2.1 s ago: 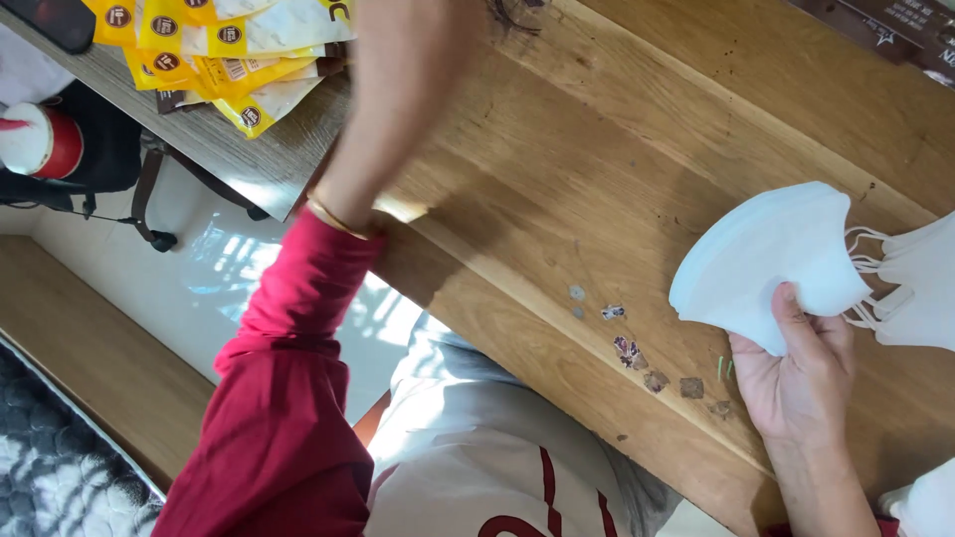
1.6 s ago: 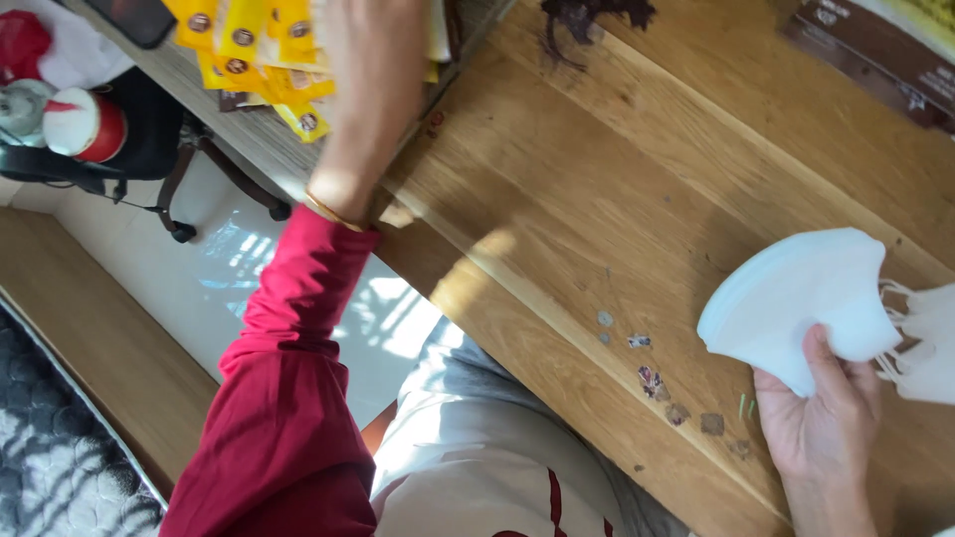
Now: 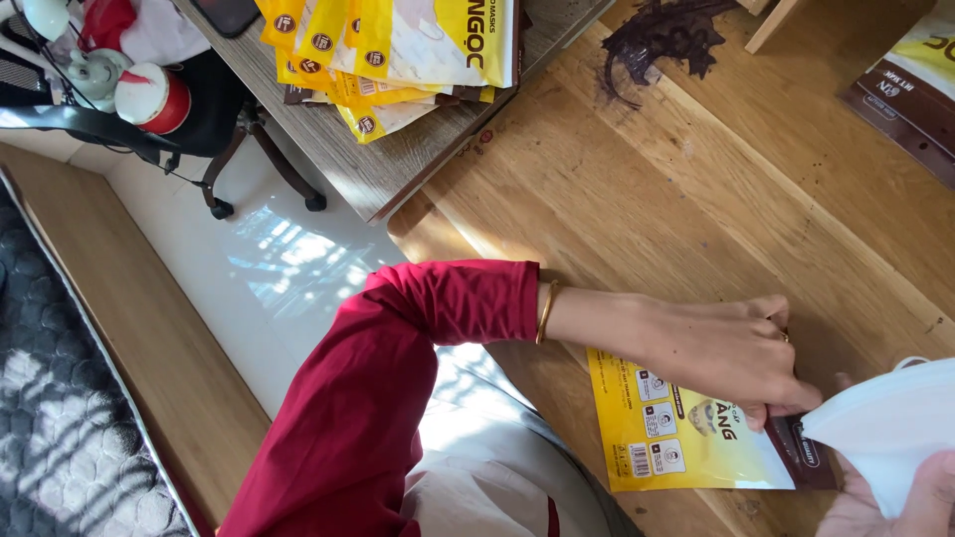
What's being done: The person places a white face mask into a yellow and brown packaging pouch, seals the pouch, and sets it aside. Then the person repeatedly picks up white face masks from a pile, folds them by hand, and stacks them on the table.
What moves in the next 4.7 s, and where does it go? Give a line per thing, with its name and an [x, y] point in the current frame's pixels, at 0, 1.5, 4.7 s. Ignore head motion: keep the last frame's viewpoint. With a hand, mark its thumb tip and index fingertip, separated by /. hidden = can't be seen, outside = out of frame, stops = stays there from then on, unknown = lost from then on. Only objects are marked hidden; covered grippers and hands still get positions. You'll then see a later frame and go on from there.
yellow and brown Sao Vang pouch: [709, 425] [798, 332] [814, 428]
left hand: [760, 428]/[768, 406] [759, 482]/[940, 395] [894, 378]/[911, 369]
right hand: outside [875, 432]/[915, 379] [880, 442]/[915, 433]

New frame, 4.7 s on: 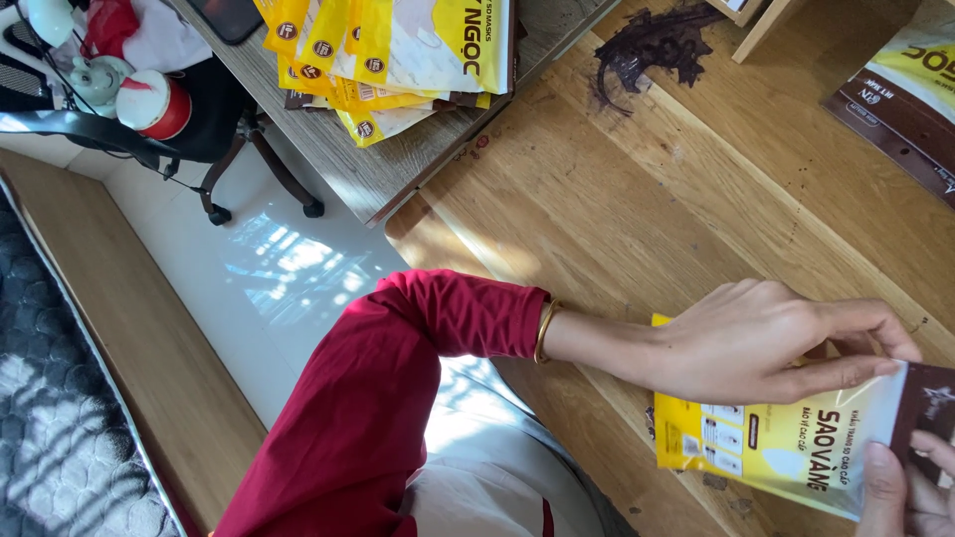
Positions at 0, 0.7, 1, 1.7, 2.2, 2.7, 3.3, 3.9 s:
yellow and brown Sao Vang pouch: [806, 425] [785, 440] [748, 463] [734, 471] [746, 476] [731, 473] [708, 473] [745, 459]
left hand: [879, 371]/[896, 364] [871, 387]/[869, 380] [847, 437]/[834, 435] [845, 445]/[828, 448] [858, 442]/[839, 441] [849, 458]/[847, 451] [836, 458]/[860, 464] [865, 421]/[838, 434]
right hand: [870, 441]/[904, 432] [845, 436]/[868, 443] [831, 445]/[843, 438] [840, 454]/[834, 458] [844, 465]/[841, 459] [831, 459]/[832, 446] [813, 460]/[811, 453] [829, 469]/[821, 469]

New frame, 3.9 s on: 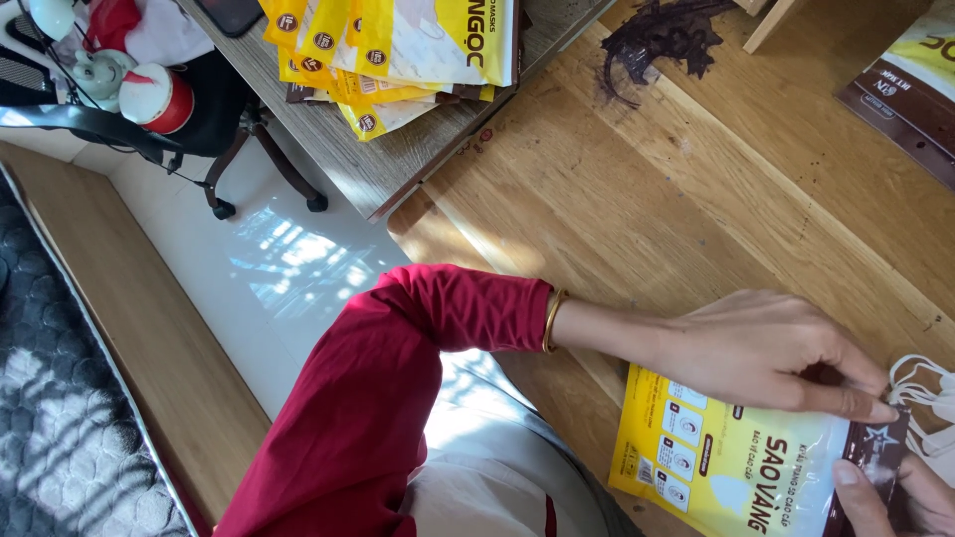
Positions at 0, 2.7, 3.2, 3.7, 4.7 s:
yellow and brown Sao Vang pouch: [754, 455] [804, 406] [807, 388] [820, 394] [819, 417]
left hand: [881, 417]/[852, 430] [879, 370]/[849, 377] [880, 316]/[873, 329] [879, 293]/[885, 317] [897, 351]/[853, 364]

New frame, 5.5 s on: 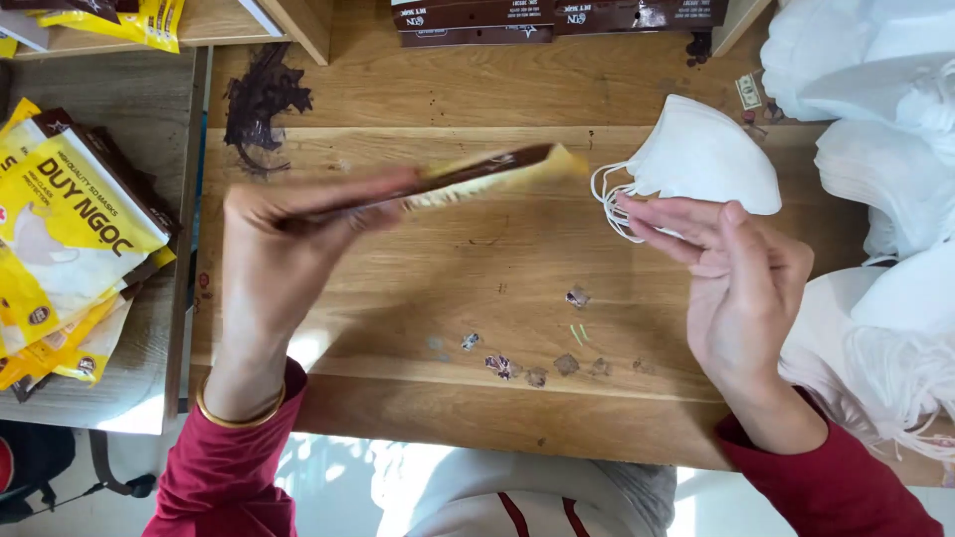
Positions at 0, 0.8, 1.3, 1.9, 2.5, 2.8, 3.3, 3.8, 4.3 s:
yellow and brown Sao Vang pouch: [433, 182] [478, 9] hidden hidden hidden hidden hidden hidden hidden
white folded face mask: [704, 157] [704, 157] [704, 157] [627, 181] [653, 183] [665, 175] [628, 218] [553, 288] [544, 276]
left hand: [401, 215]/[402, 175] [440, 18]/outside unknown
right hand: [727, 209]/[651, 211] [663, 218]/[605, 243] [656, 207]/[628, 209] [638, 232]/[644, 174] [675, 194]/[726, 136] [695, 184]/[718, 156] [616, 206]/[618, 209] [611, 257]/[626, 226] [786, 391]/[933, 331]

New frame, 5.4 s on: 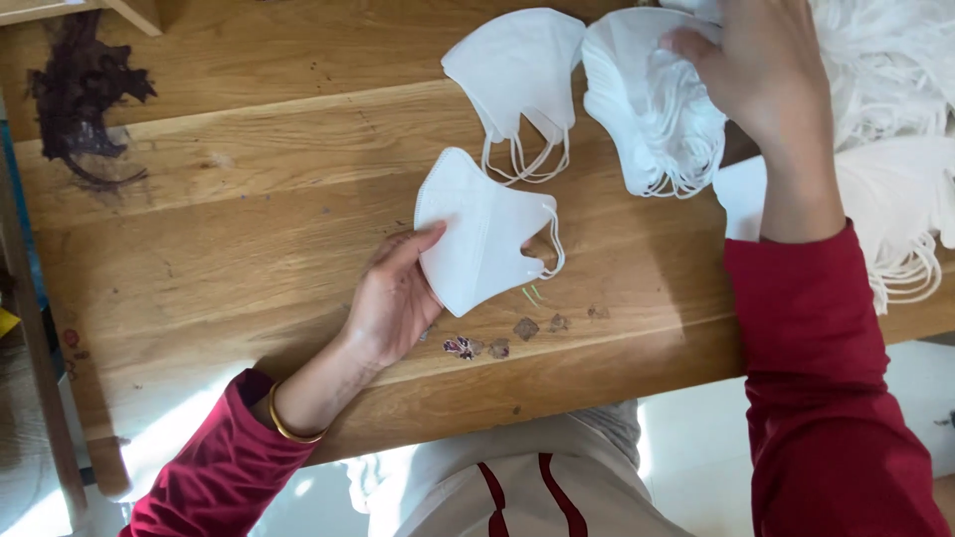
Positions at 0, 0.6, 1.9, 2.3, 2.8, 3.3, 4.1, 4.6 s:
white folded face mask: [477, 228] [476, 231] [465, 234] [463, 234] [464, 234] [456, 227] hidden hidden
white folded face mask: [518, 70] [518, 70] [516, 70] [521, 76] [524, 71] [531, 54] [438, 212] [443, 209]
left hand: [438, 228]/[463, 220] [422, 210]/[485, 188] [414, 212]/[480, 182] [416, 215]/[479, 180] [417, 218]/[483, 184] [396, 198]/[468, 173] [426, 211]/[453, 197] [421, 208]/[460, 198]

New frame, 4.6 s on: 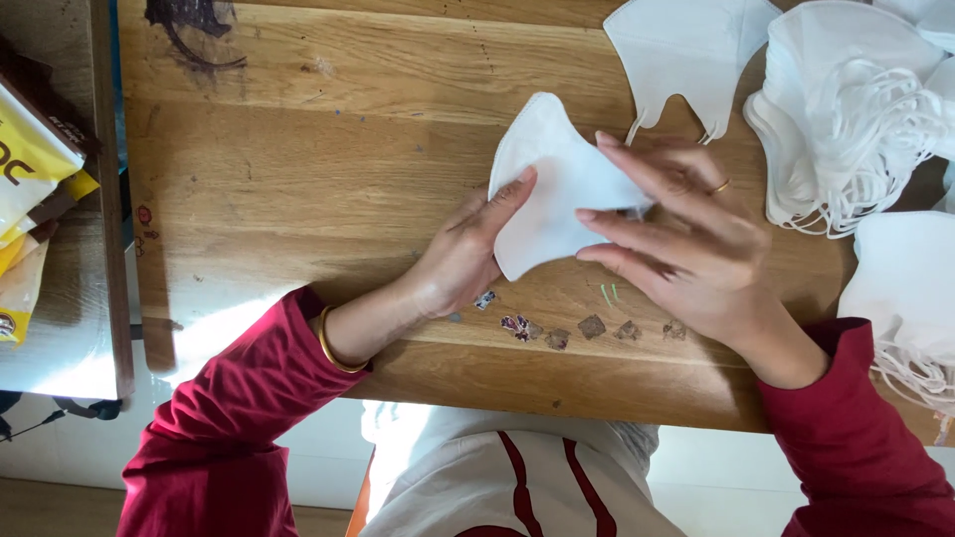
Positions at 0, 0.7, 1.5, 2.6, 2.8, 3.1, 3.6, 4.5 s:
white folded face mask: [555, 185] [559, 183] [556, 200] [586, 228] [570, 208] [570, 213] [573, 212] [516, 198]
white folded face mask: [686, 52] [686, 52] [686, 52] [695, 53] [687, 78] [685, 93] [698, 99] [568, 177]
left hand: [529, 177]/[568, 174] [535, 184]/[569, 148] [539, 194]/[573, 189] [554, 216]/[582, 215] [538, 194]/[565, 192] [534, 192]/[566, 187] [538, 192]/[574, 183] [488, 152]/[558, 146]
right hand: [574, 252]/[590, 215] [627, 187]/[647, 151] [540, 266]/[564, 180] [611, 132]/[668, 44] [618, 152]/[661, 67] [706, 183]/[655, 107] [673, 187]/[676, 97] [587, 207]/[581, 186]

